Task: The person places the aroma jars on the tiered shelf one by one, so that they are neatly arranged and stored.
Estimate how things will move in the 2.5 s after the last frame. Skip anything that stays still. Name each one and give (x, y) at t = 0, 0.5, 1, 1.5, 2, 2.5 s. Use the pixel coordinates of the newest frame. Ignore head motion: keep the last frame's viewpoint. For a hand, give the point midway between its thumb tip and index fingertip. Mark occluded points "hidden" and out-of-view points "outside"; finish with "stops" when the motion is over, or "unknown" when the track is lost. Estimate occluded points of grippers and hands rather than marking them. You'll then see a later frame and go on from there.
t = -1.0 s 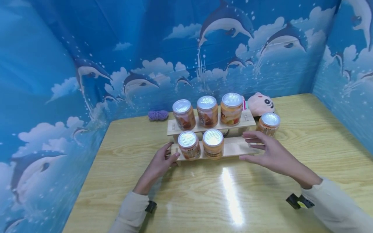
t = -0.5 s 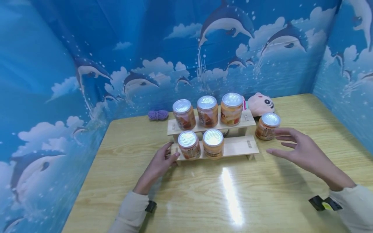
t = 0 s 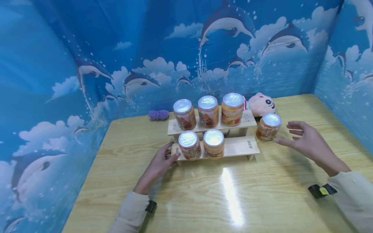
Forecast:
orange aroma jar with silver lid: (269, 127) (269, 127) (269, 128) (274, 129) (274, 134) (261, 138)
right hand: (281, 131) (271, 125) (270, 124) (273, 127) (273, 132) (261, 137)

